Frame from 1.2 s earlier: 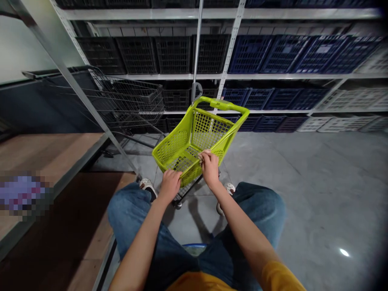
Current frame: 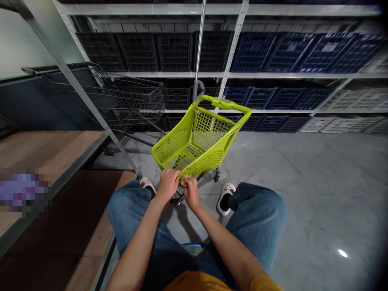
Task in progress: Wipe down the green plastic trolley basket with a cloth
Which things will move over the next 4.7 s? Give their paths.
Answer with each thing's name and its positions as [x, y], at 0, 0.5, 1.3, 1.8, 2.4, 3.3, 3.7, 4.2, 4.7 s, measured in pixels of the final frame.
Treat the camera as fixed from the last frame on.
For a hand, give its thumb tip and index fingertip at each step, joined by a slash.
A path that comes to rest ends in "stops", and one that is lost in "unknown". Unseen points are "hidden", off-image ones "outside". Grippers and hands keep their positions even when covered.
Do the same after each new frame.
small beige cloth: [184, 181] [196, 171] [181, 185] [209, 164] [196, 174] [198, 173] [180, 186] stops
right hand: [187, 187]/[183, 185] [197, 175]/[195, 175] [183, 190]/[179, 189] [212, 166]/[211, 164] [201, 172]/[199, 173] [200, 177]/[198, 175] [185, 183]/[183, 180] [184, 188]/[181, 186] [186, 186]/[183, 185]

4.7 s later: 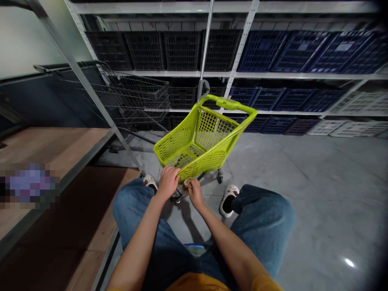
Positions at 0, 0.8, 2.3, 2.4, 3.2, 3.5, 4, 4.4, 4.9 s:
small beige cloth: [186, 185] [190, 181] [192, 181] [193, 180] [199, 168] [183, 177] [216, 158] [187, 178] [205, 164]
right hand: [190, 187]/[187, 185] [194, 181]/[190, 175] [195, 184]/[191, 181] [197, 179]/[194, 177] [207, 163]/[206, 159] [187, 179]/[184, 174] [220, 155]/[218, 151] [192, 182]/[187, 178] [209, 164]/[207, 161]

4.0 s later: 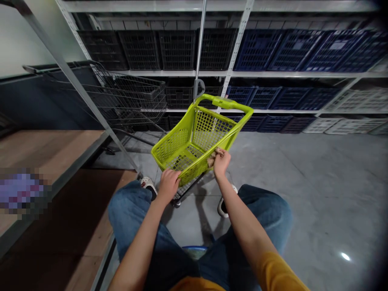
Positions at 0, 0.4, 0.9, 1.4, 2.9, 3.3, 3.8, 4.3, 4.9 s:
green plastic shopping trolley: [198, 144] [198, 143] [197, 141] [196, 141] [201, 144] [200, 145] [198, 144] [205, 147] [210, 150]
small beige cloth: [213, 158] [184, 180] [203, 165] [185, 176] [182, 184] [205, 170] [197, 181] [197, 190] [210, 175]
left hand: [179, 179]/[182, 175] [178, 179]/[181, 174] [180, 176]/[183, 171] [180, 177]/[183, 171] [177, 180]/[180, 176] [178, 180]/[181, 176] [178, 180]/[181, 175] [193, 186]/[196, 180] [191, 183]/[189, 178]
right hand: [217, 156]/[215, 152] [189, 184]/[184, 180] [206, 165]/[204, 162] [188, 180]/[184, 175] [185, 190]/[181, 186] [206, 172]/[205, 171] [202, 180]/[200, 177] [201, 189]/[200, 185] [213, 184]/[206, 173]

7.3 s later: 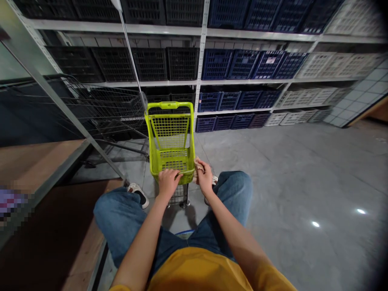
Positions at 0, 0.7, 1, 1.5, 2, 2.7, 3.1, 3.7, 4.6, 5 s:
green plastic shopping trolley: [172, 146] [168, 147] [165, 147] stops
small beige cloth: [196, 167] [187, 187] [183, 189] [185, 188] [184, 188] [184, 182] [189, 158] [181, 167] [183, 167] [189, 171]
left hand: [182, 176]/[179, 174] [176, 177]/[173, 175] stops
right hand: [200, 169]/[198, 163] [188, 181]/[187, 180] [186, 183]/[185, 181] [185, 182]/[185, 181] [185, 179]/[185, 180] [188, 174]/[188, 170] [189, 158]/[188, 154] [181, 165]/[176, 162] [185, 170]/[183, 168] [189, 174]/[190, 169]

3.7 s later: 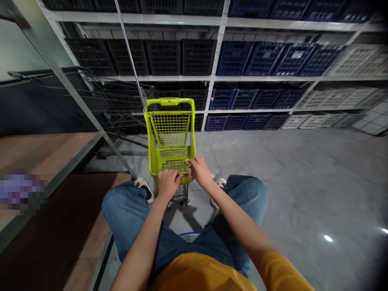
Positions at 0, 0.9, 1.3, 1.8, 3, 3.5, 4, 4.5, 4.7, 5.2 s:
small beige cloth: [190, 168] [193, 168] [198, 173] [197, 175] [194, 181] [198, 173] [206, 169] [186, 168] [206, 165] [203, 165]
left hand: [182, 176]/[180, 174] [182, 177]/[180, 176] [183, 177]/[180, 176] [183, 177]/[180, 175] [183, 176]/[180, 175] [184, 176]/[182, 174] [189, 179]/[191, 165] [173, 174]/[175, 172] stops
right hand: [191, 165]/[186, 162] [195, 172]/[193, 170] [198, 176]/[200, 171] [195, 179]/[197, 175] [194, 182]/[195, 178] [199, 177]/[200, 171] [209, 174]/[206, 165] [190, 176]/[184, 165] [209, 167]/[204, 160] [206, 170]/[202, 161]

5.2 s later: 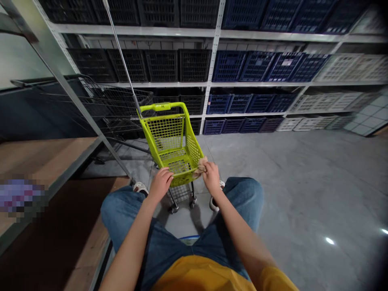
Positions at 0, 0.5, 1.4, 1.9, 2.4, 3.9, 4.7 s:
small beige cloth: [201, 167] [193, 178] [196, 182] [205, 170] hidden hidden [184, 180]
right hand: [204, 172]/[200, 163] [198, 181]/[195, 177] [200, 181]/[201, 178] [205, 171]/[207, 168] unknown

